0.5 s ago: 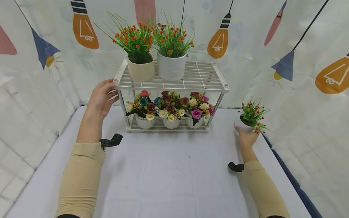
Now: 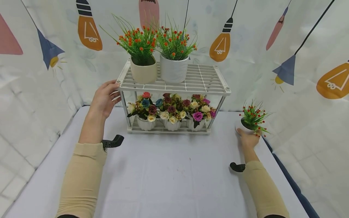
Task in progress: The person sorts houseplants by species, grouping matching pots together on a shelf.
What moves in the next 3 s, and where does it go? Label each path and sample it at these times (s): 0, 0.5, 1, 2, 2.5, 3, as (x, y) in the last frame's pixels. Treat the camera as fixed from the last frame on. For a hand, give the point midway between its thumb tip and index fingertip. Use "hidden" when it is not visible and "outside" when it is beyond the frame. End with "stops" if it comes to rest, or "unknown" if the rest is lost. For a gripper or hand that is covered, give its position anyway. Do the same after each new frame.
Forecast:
white pot with red-flowered grass plant: (250, 122) (251, 122) (253, 120) (257, 106) (264, 87) (249, 66)
right hand: (245, 129) (245, 129) (247, 127) (250, 109) (254, 91) (238, 73)

